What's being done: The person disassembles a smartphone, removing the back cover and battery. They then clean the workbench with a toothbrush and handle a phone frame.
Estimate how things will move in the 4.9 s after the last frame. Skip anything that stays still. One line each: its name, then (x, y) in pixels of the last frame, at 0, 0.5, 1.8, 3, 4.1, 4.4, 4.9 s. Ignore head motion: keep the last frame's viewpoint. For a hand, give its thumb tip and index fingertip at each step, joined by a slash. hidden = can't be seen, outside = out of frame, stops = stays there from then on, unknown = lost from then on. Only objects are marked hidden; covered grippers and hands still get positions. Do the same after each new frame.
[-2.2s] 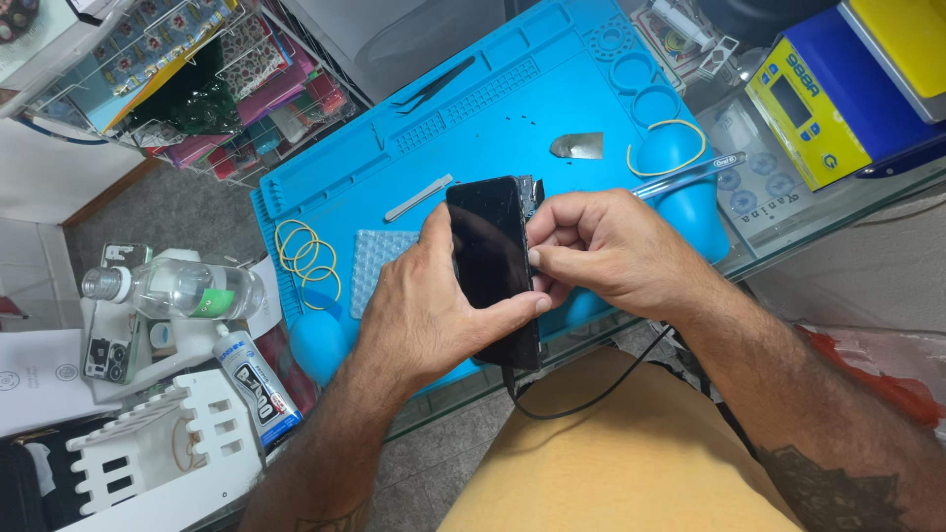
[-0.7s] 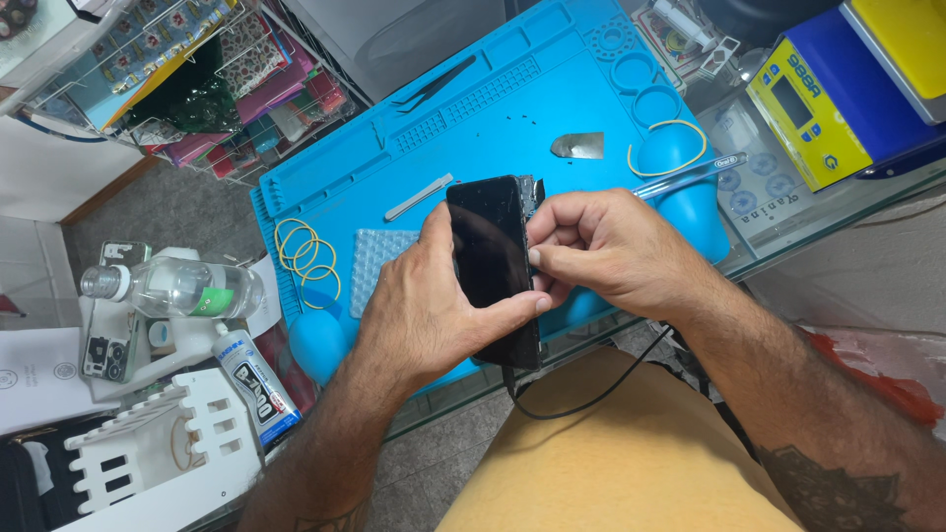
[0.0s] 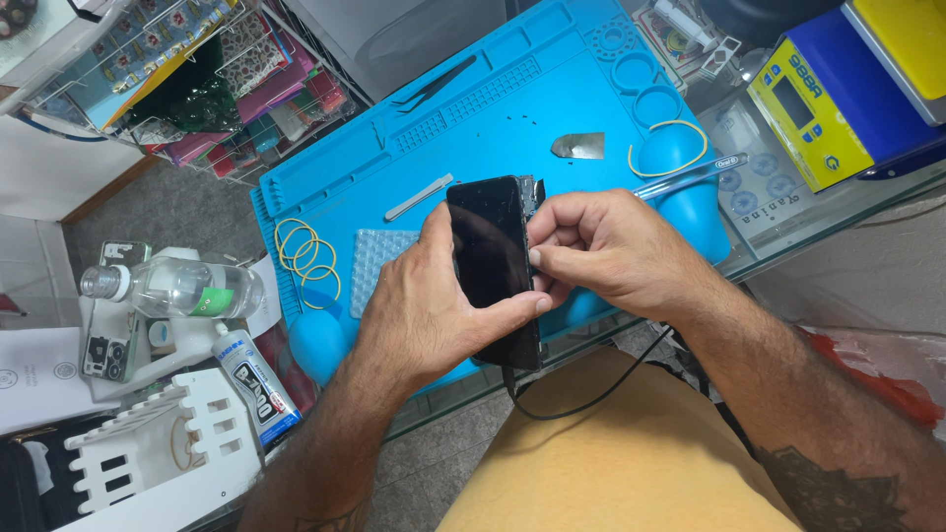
black charging cable: (569, 412) (569, 413) (569, 413) (548, 409) (542, 415) (537, 431) (552, 441)
left hand: (548, 312)/(473, 256) (547, 312)/(476, 255) (547, 311)/(476, 256) (555, 307)/(460, 234) (541, 303)/(468, 244) (534, 310)/(470, 255) (529, 324)/(490, 266)
right hand: (532, 263)/(530, 265) (535, 264)/(533, 265) (532, 262)/(530, 265) (540, 257)/(544, 256) (540, 254)/(545, 247) (539, 253)/(547, 248) (594, 273)/(565, 293)

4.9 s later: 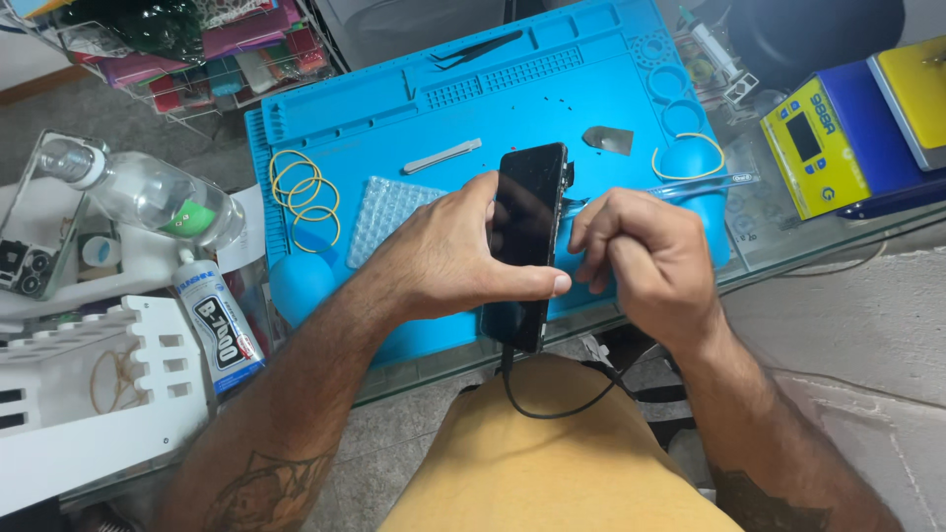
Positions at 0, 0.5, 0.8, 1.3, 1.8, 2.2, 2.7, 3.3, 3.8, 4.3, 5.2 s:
black charging cable: (565, 414) (570, 394) (575, 386) (579, 382) (576, 383) (578, 384) (577, 385) (576, 388) (560, 389) stops
left hand: (563, 294)/(518, 236) (575, 291)/(519, 232) (579, 291)/(524, 224) (580, 296)/(527, 223) (577, 301)/(514, 224) (577, 299)/(521, 224) (578, 299)/(517, 229) (580, 297)/(515, 222) (576, 298)/(502, 201) (578, 299)/(500, 183) (577, 298)/(502, 186)
right hand: (622, 259)/(592, 273) (567, 241)/(560, 256) (563, 248)/(563, 259) (560, 251)/(562, 262) (560, 253)/(564, 264) (559, 250)/(563, 263) (561, 250)/(565, 260) (561, 249)/(567, 264) (566, 249)/(575, 261) stops

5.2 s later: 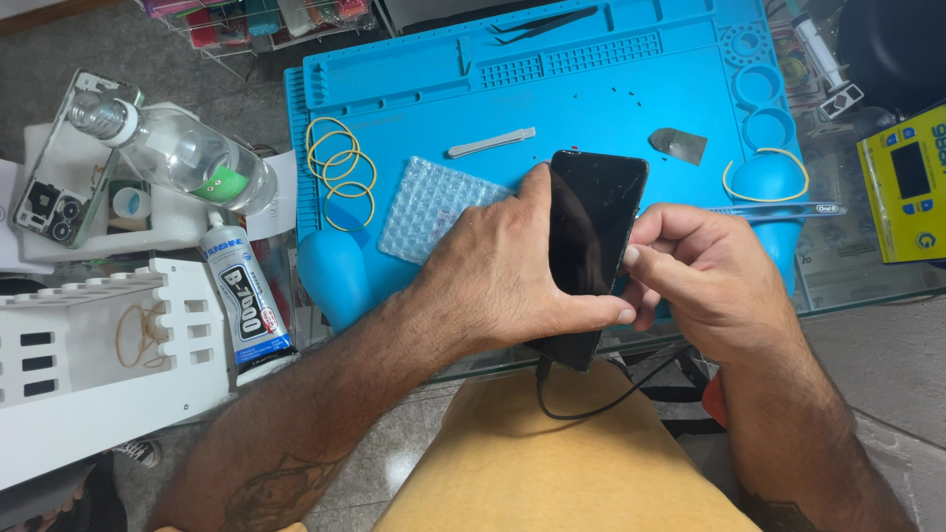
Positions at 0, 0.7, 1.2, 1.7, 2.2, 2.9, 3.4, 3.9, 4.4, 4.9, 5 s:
black smartphone with open back: (587, 257) (580, 259) (606, 246) (680, 327) outside outside outside outside outside outside outside
black charging cable: (594, 412) (593, 417) (618, 435) (652, 485) (781, 487) (842, 407) outside outside outside outside outside
left hand: (631, 320)/(561, 183) (629, 320)/(555, 228) (652, 307)/(612, 242) (721, 401)/(675, 278) outside outside outside outside outside outside outside
right hand: (622, 259)/(629, 273) (622, 262)/(624, 270) (631, 368)/(626, 309) (744, 431)/(707, 398) outside outside outside outside outside outside outside

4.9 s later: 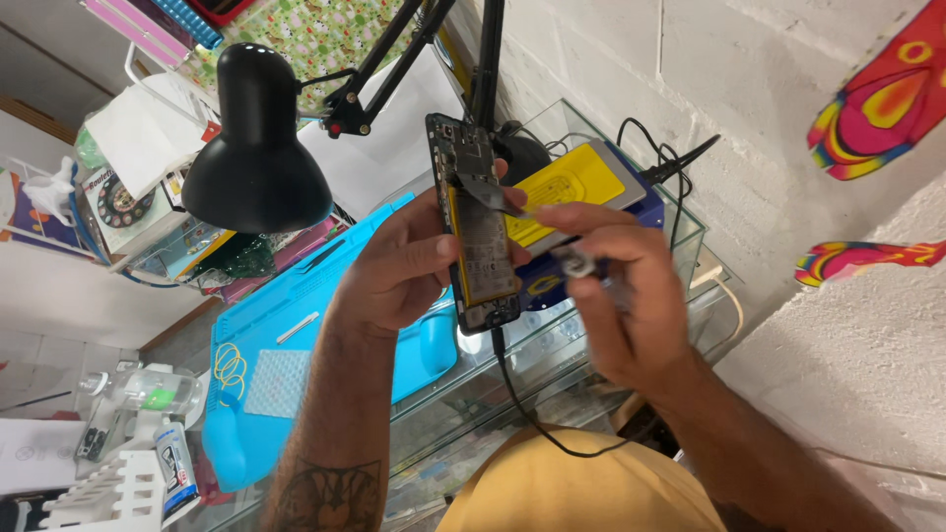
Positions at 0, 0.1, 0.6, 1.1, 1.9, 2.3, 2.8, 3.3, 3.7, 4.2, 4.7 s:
black smartphone with open back: (475, 223) (454, 235) (361, 379) (263, 423) (263, 424) (292, 409) (285, 416) stops
black and white precision screwdriver: (581, 267) (612, 251) (539, 237) (555, 198) (397, 263) stops
black charging cable: (562, 448) (565, 456) (557, 417) (417, 406) (408, 396) (465, 365) (465, 365) (465, 365) hidden hidden hidden
left hand: (455, 253)/(502, 178) (429, 262)/(478, 178) (352, 423)/(358, 329) (282, 449)/(251, 396) (280, 456)/(253, 401) (301, 442)/(289, 380) (279, 426)/(241, 418) (261, 433)/(248, 418) stops
right hand: (580, 288)/(579, 255) (603, 280)/(609, 255) (526, 254)/(533, 241) (559, 247)/(566, 247) (375, 290)/(370, 284) (331, 452)/(294, 387) (324, 452)/(292, 397) (336, 451)/(284, 404) (336, 454)/(289, 407) (333, 452)/(295, 416) (340, 451)/(305, 421)

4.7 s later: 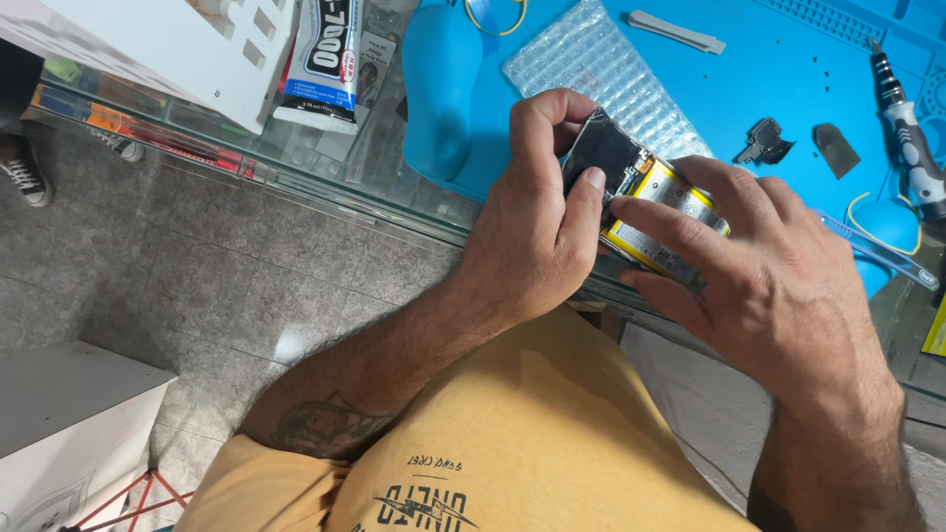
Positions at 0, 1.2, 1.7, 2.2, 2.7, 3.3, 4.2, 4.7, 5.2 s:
left hand: (592, 183)/(586, 118) (591, 174)/(583, 118) (593, 163)/(585, 106) (591, 163)/(584, 105) (596, 163)/(586, 110) (598, 168)/(588, 112) (605, 162)/(591, 109) stops
right hand: (632, 292)/(633, 213) (627, 286)/(626, 219) (629, 280)/(626, 209) (627, 273)/(614, 215) (633, 281)/(624, 215) (632, 276)/(625, 217) (620, 265)/(622, 215) (622, 267)/(624, 214) (617, 267)/(608, 210)

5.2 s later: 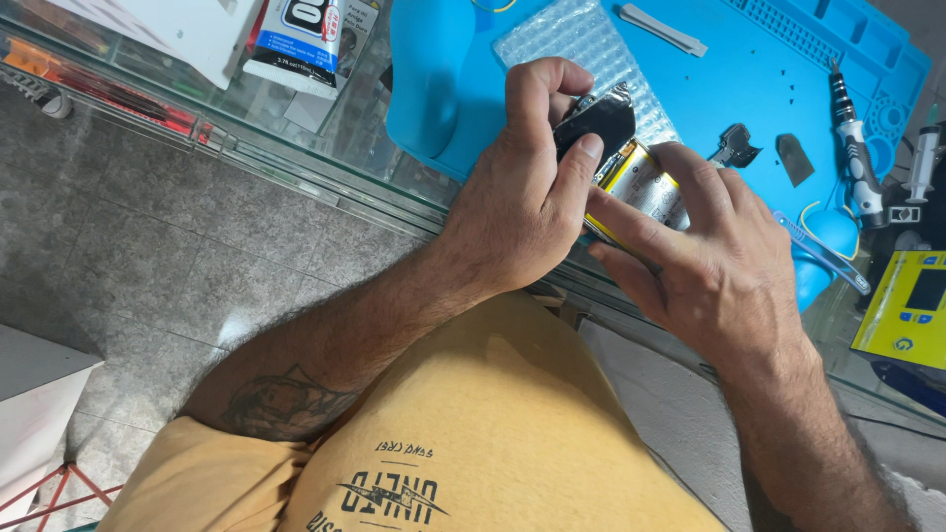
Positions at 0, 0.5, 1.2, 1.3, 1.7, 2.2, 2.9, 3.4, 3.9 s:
black smartphone with open back: (630, 182) (629, 183) (631, 189) (641, 188) (673, 237) (683, 256) (683, 278) (684, 285) (680, 285)
left hand: (595, 148)/(581, 92) (593, 150)/(583, 89) (612, 149)/(588, 96) (638, 184)/(598, 98) (639, 255)/(642, 163) (653, 281)/(636, 190) (664, 301)/(637, 216) (675, 315)/(639, 224) (674, 320)/(640, 224)
right hand: (595, 255)/(590, 198) (593, 256)/(611, 199) (602, 258)/(634, 190) (612, 271)/(691, 184) (674, 326)/(720, 220) (691, 344)/(697, 219) (704, 363)/(680, 251) (706, 372)/(676, 256) (694, 371)/(669, 254)

